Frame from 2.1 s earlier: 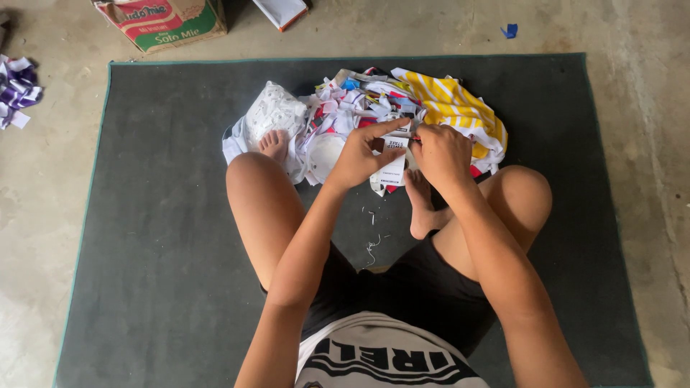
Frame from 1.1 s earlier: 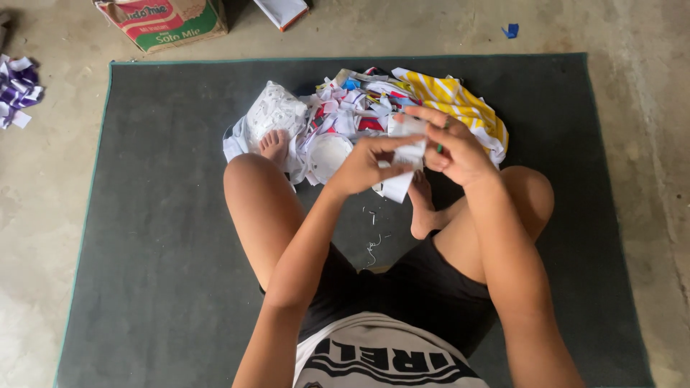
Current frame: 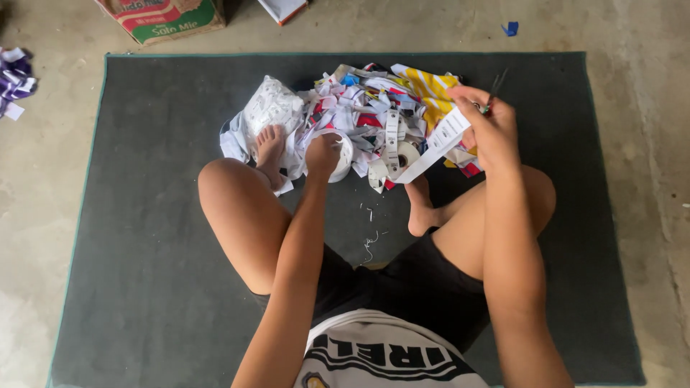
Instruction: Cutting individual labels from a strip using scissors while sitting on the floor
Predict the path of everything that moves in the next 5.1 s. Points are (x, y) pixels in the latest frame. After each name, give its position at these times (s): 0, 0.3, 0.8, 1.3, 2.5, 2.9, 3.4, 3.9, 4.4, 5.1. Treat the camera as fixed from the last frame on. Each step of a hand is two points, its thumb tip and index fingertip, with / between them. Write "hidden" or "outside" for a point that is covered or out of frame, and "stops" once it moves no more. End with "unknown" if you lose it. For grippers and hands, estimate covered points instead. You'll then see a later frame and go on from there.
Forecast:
red and green thread snips: (491, 99) (474, 105) (479, 102) (477, 89) (381, 157) (392, 158) (385, 148) (415, 136) (446, 104) (439, 112)
white printed label strip: (437, 145) (429, 145) (427, 148) (420, 165) (393, 200) (392, 202) (393, 201) (384, 165) (396, 137) (397, 138)
left hand: (336, 145)/(341, 138) (357, 144)/(349, 129) (411, 170)/(416, 127) (408, 176)/(421, 147) (372, 145)/(387, 106) (389, 106)/(423, 142) (386, 151)/(372, 109) (371, 92)/(380, 100) (400, 130)/(398, 105) (399, 134)/(397, 101)
right hand: (459, 96)/(456, 88) (441, 103)/(438, 93) (450, 106)/(428, 100) (450, 101)/(441, 87) (353, 158)/(379, 179) (369, 175)/(377, 201) (356, 154)/(376, 190) (386, 141)/(389, 154) (423, 114)/(421, 111) (434, 115)/(435, 121)

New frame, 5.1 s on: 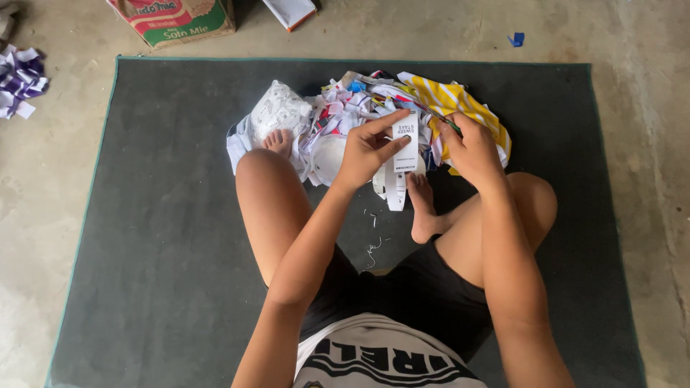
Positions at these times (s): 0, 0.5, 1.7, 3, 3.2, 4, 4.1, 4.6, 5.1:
red and green thread snips: (446, 121) (440, 130) (428, 135) (428, 135) (429, 135) (426, 138) (426, 138) (464, 117) (549, 114)
white printed label strip: (405, 145) (407, 146) (409, 153) (409, 154) (409, 154) (410, 155) (410, 155) (415, 140) (469, 140)
cut white label: hidden hidden hidden hidden hidden hidden hidden (405, 181) (383, 217)
left hand: (407, 141)/(406, 109) (411, 141)/(410, 113) (414, 151)/(419, 116) (414, 152)/(419, 116) (414, 152)/(418, 116) (416, 154)/(420, 118) (416, 154)/(420, 118) (416, 161)/(422, 127) (397, 204)/(423, 194)
right hand: (442, 124)/(442, 129) (438, 129)/(456, 144) (432, 135)/(442, 143) (437, 134)/(442, 142) (436, 134)/(441, 141) (434, 137)/(438, 144) (434, 136)/(437, 142) (443, 122)/(430, 111) (532, 92)/(515, 94)

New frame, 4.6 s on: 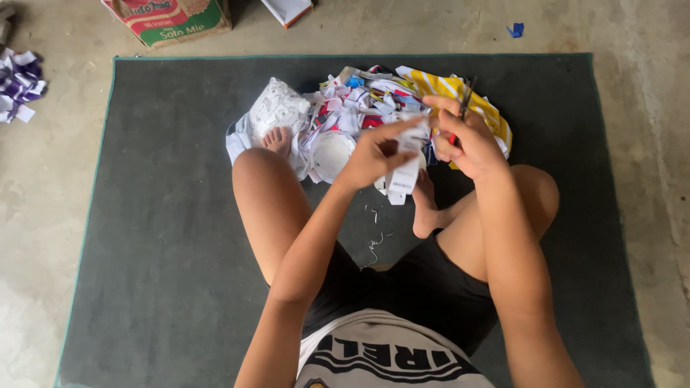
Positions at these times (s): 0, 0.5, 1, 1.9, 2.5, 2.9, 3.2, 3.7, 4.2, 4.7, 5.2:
red and green thread snips: (463, 110) (550, 104) (520, 112) (475, 110) (473, 95) (476, 92) (463, 103) (441, 124) (425, 136) stops
white printed label strip: (414, 134) (468, 133) (454, 140) (433, 127) (419, 140) (420, 151) (410, 150) (399, 135) (403, 148) stops
cut white label: (404, 176) (383, 212) (343, 155) hidden hidden hidden hidden hidden hidden hidden hidden
left hand: (415, 156)/(420, 121) (397, 199)/(423, 189) (345, 161)/(344, 149) (420, 131)/(422, 105) (406, 163)/(407, 120) (410, 168)/(422, 152) (412, 162)/(418, 127) (402, 152)/(397, 102) (404, 154)/(408, 107) stops
right hand: (442, 115)/(428, 104) (531, 83)/(514, 85) (488, 104)/(480, 97) (443, 114)/(427, 105) (442, 89)/(431, 81) (442, 94)/(435, 86) (437, 108)/(433, 93) (427, 124)/(449, 135) (424, 137)/(436, 142) (427, 138)/(434, 144) (430, 137)/(432, 143)

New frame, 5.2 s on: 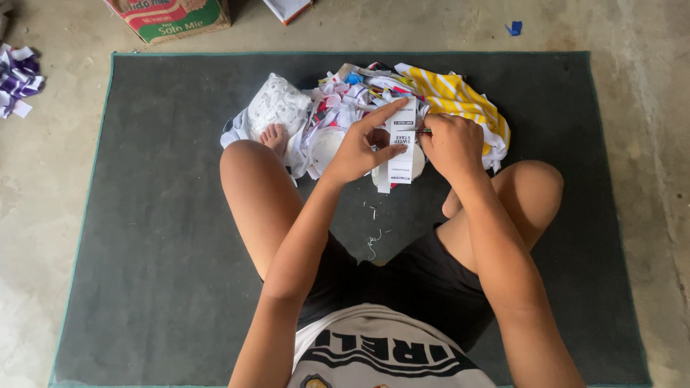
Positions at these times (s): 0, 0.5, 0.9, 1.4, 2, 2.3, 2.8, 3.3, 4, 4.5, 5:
red and green thread snips: (420, 131) (420, 131) (419, 132) (419, 131) (448, 104) (455, 103) (458, 103) (456, 104) (422, 127) (431, 123) (417, 127)
white printed label strip: (402, 141) (402, 140) (403, 142) (402, 141) (410, 120) (403, 147) (404, 141) (401, 145) (379, 112) (392, 125) (397, 142)
cut white label: hidden hidden hidden hidden (402, 165) (366, 164) hidden hidden hidden hidden hidden
left hand: (403, 148)/(407, 100) (403, 149)/(406, 100) (403, 150)/(408, 102) (402, 149)/(405, 100) (406, 153)/(415, 106) (376, 139)/(376, 102) (341, 151)/(330, 134) (409, 105)/(404, 82) (382, 105)/(374, 71) (399, 129)/(402, 92) (405, 141)/(412, 107)
right hand: (428, 131)/(430, 136) (428, 131)/(428, 134) (427, 132)/(427, 135) (425, 133)/(428, 133) (416, 119)/(425, 97) (423, 114)/(434, 94) (426, 113)/(435, 95) (420, 114)/(429, 94) (404, 138)/(413, 125) (427, 122)/(444, 133) (421, 127)/(430, 137)

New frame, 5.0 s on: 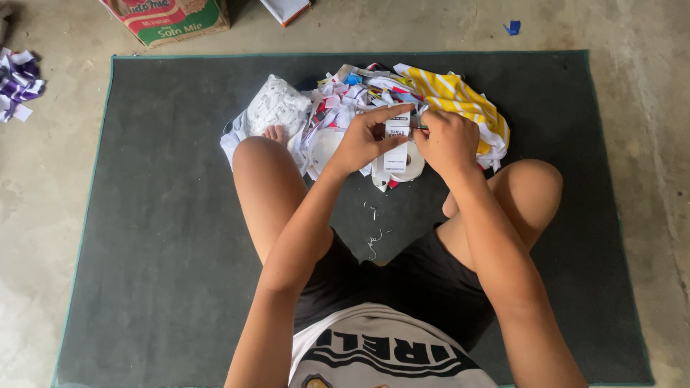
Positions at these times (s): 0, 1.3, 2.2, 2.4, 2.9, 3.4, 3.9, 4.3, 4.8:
red and green thread snips: (417, 127) (416, 127) (415, 127) (414, 127) (413, 126) (446, 108) (484, 93) (474, 96) (449, 106)
white printed label strip: (397, 142) (396, 143) (397, 143) (397, 143) (396, 142) (409, 135) (433, 124) (430, 122) (419, 132)
cut white label: hidden hidden hidden hidden hidden (396, 177) (365, 145) (344, 135) hidden
left hand: (405, 141)/(412, 107) (407, 145)/(412, 106) (407, 145)/(412, 106) (405, 144)/(409, 106) (404, 142)/(407, 103) (412, 159)/(424, 127) (372, 150)/(377, 122) (348, 142)/(347, 125) (394, 126)/(391, 97)
right hand: (421, 127)/(430, 136) (421, 128)/(429, 133) (421, 127)/(426, 130) (420, 128)/(425, 129) (421, 128)/(425, 129) (425, 106)/(412, 93) (455, 91)/(451, 83) (447, 93)/(444, 87) (420, 113)/(415, 101)

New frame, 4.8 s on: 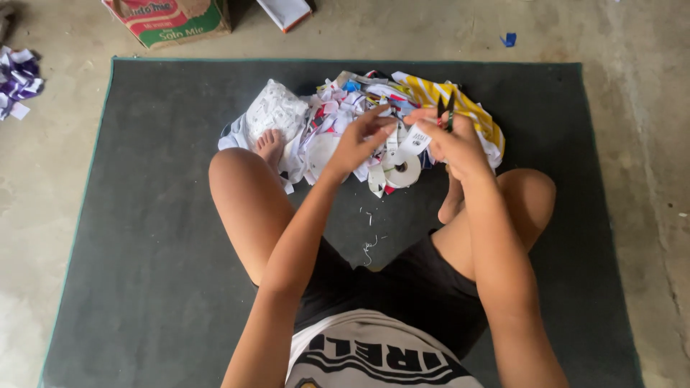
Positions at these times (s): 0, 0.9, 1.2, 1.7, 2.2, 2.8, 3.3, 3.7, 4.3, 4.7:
red and green thread snips: (445, 114) (426, 99) (427, 104) (421, 132) (439, 128) (420, 131) stops
white printed label strip: (416, 139) (402, 154) (385, 145) (393, 126) (384, 131) (392, 140) stops
left hand: (391, 133)/(389, 105) (400, 167)/(408, 147) (381, 139)/(382, 120) (394, 123)/(387, 91) (384, 123)/(381, 94) (403, 140)/(401, 109) (405, 141)/(404, 111) stops
right hand: (417, 120)/(412, 109) (402, 108)/(401, 96) (406, 116)/(409, 108) (397, 145)/(407, 145) (447, 99)/(426, 141) (431, 108)/(429, 133) stops

